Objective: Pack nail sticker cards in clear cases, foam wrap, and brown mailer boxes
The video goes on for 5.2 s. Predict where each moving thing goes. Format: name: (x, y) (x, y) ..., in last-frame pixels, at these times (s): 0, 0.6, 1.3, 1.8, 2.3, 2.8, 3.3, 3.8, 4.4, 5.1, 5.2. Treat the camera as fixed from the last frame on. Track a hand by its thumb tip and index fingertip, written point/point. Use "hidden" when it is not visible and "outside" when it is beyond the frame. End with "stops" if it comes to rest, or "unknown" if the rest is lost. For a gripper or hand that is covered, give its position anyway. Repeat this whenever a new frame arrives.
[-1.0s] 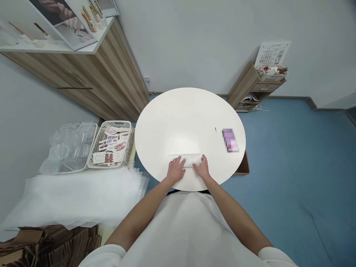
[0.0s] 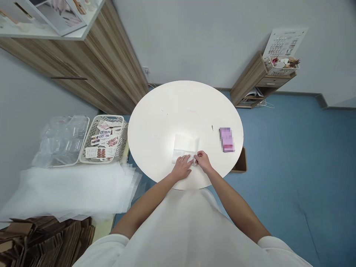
white foam-wrapped packet: (186, 155) (184, 154) (179, 157) (182, 156) (182, 153) (182, 153) (184, 165) (183, 156) (183, 154) (172, 151) (163, 148)
left hand: (189, 170)/(193, 160) (183, 171)/(188, 162) (173, 162)/(169, 159) (179, 162)/(177, 162) (180, 163)/(184, 161) (183, 164)/(183, 156) (183, 180)/(183, 163) (179, 160)/(178, 157) (178, 156)/(179, 151) (167, 157)/(167, 154) (157, 154)/(157, 149)
right hand: (195, 156)/(197, 155) (192, 163)/(192, 153) (188, 163)/(187, 153) (185, 164)/(185, 154) (184, 162)/(184, 155) (188, 170)/(184, 154) (189, 176)/(183, 162) (186, 154)/(187, 157) (189, 158)/(187, 153) (178, 158)/(177, 150) (167, 156)/(167, 147)

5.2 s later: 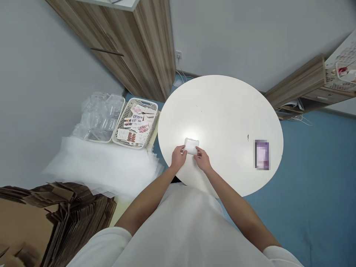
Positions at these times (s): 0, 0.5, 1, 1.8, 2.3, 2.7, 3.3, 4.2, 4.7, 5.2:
white foam-wrapped packet: (191, 146) (171, 127) stops
brown cardboard mailer box: (21, 230) (21, 230) (21, 230) (21, 230) (21, 230) (21, 230) (25, 221) (47, 217) (152, 173) (208, 161)
left hand: (186, 151)/(185, 146) (164, 138)/(165, 128) (164, 140)/(163, 127) (170, 158)/(167, 149) (150, 210)/(147, 202) (51, 254)/(43, 246) (26, 261)/(43, 244) outside (116, 213)/(104, 200) (186, 170)/(187, 160)
right hand: (196, 156)/(196, 147) (174, 139)/(176, 129) (171, 140)/(175, 128) (183, 157)/(184, 146) (150, 193)/(146, 188) (89, 215)/(84, 210) (51, 243)/(53, 235) (52, 225)/(61, 206) (182, 198)/(182, 180) (236, 179)/(233, 170)

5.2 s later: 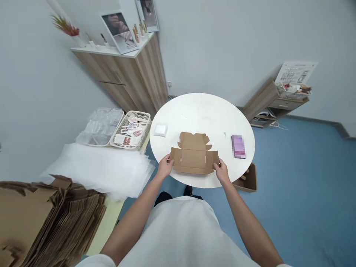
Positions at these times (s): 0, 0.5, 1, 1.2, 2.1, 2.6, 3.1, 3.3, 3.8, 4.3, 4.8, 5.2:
brown cardboard mailer box: (194, 155) (196, 150) (197, 149) (197, 150) (197, 147) (194, 149) (194, 150) (193, 151) (192, 151) (193, 150) (197, 149) (201, 149)
left hand: (173, 161)/(174, 154) (176, 153)/(175, 149) (183, 167)/(187, 165) (183, 164)/(190, 164) (193, 166)/(194, 145) (178, 160)/(175, 150) (184, 157)/(182, 152) (181, 157)/(181, 155) (181, 158)/(180, 153) (188, 168)/(186, 148) (193, 168)/(188, 148) (199, 168)/(193, 148)
right hand: (215, 164)/(213, 158) (212, 163)/(215, 158) (212, 146)/(215, 141) (210, 144)/(210, 140) (200, 166)/(201, 148) (201, 166)/(199, 150) (199, 169)/(196, 151) (199, 170)/(196, 152) (199, 171)/(196, 153) (200, 169)/(201, 151) (212, 158)/(211, 155) (212, 159)/(213, 155)

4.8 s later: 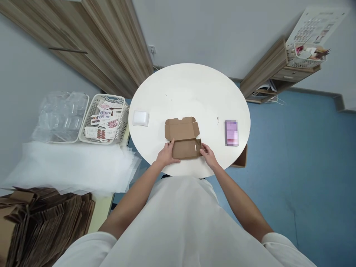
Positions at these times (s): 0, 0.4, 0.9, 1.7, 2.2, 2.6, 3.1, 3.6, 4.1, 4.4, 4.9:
white foam-wrapped packet: (141, 119) (141, 119) (141, 119) (141, 119) (141, 119) (145, 120) (155, 131) (193, 142) (191, 143) stops
brown cardboard mailer box: (184, 140) (189, 139) (195, 136) (195, 133) (195, 133) (195, 133) (195, 133) (195, 133) (195, 133) (195, 134) (191, 134)
left hand: (181, 161)/(174, 139) (187, 161)/(180, 139) (191, 157)/(182, 138) (181, 147)/(179, 142) (135, 125)/(131, 121) (137, 121)/(137, 118) (147, 134)/(146, 129) (189, 146)/(188, 139) (193, 150)/(190, 141) (182, 133)/(178, 130) (171, 129)/(179, 129)
right hand: (200, 150)/(200, 145) (202, 149)/(203, 145) (205, 147)/(208, 143) (208, 142)/(211, 138) (150, 127)/(155, 124) (146, 121)/(150, 119) (157, 134)/(159, 130) (201, 146)/(200, 144) (199, 148)/(199, 144) (214, 130)/(213, 128) (211, 132)/(203, 130)

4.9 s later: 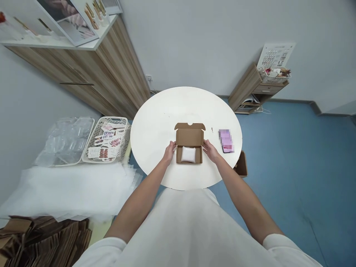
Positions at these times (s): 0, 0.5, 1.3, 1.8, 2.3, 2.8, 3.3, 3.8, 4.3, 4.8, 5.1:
brown cardboard mailer box: (190, 145) (189, 152) (187, 158) (187, 158) (188, 155) (187, 150) (187, 150) (187, 152) (191, 157) (197, 166) (192, 168)
left hand: (171, 142)/(178, 142) (167, 148)/(176, 151) (177, 159)/(174, 151) (174, 163)/(172, 158) (174, 168)/(174, 155) (174, 155)/(174, 147) (175, 154)/(175, 147) (173, 155)/(173, 149) (177, 168)/(177, 161) (183, 165)/(179, 158) (185, 165)/(182, 158)
right hand: (207, 140)/(200, 140) (208, 148)/(200, 149) (197, 158)/(199, 153) (198, 163)/(199, 159) (197, 167)/(200, 156) (199, 151)/(197, 156) (199, 152)/(197, 150) (199, 156)/(199, 150) (200, 166)/(202, 160) (204, 164)/(206, 160) (204, 165)/(205, 160)

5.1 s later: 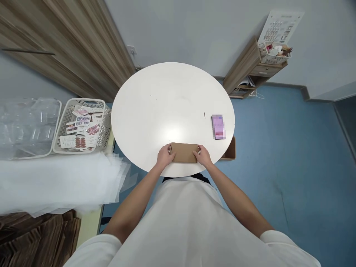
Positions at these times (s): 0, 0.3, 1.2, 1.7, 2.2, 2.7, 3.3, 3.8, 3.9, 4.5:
brown cardboard mailer box: (184, 153) (193, 159) (226, 148) (226, 148) hidden hidden hidden hidden hidden hidden
clear plastic case: hidden hidden hidden hidden hidden hidden hidden hidden outside (35, 129)
left hand: (175, 152)/(172, 145) (205, 154)/(199, 147) (234, 156)/(230, 151) (165, 165)/(163, 158) (112, 175)/(110, 167) outside outside outside outside (21, 138)/(15, 129)
right hand: (194, 152)/(196, 146) (224, 155)/(222, 153) (248, 158)/(244, 155) (185, 156)/(182, 153) (139, 156)/(137, 153) (57, 130)/(60, 130) (1, 116)/outside (3, 117)/(0, 112) (1, 116)/outside (51, 128)/(56, 114)

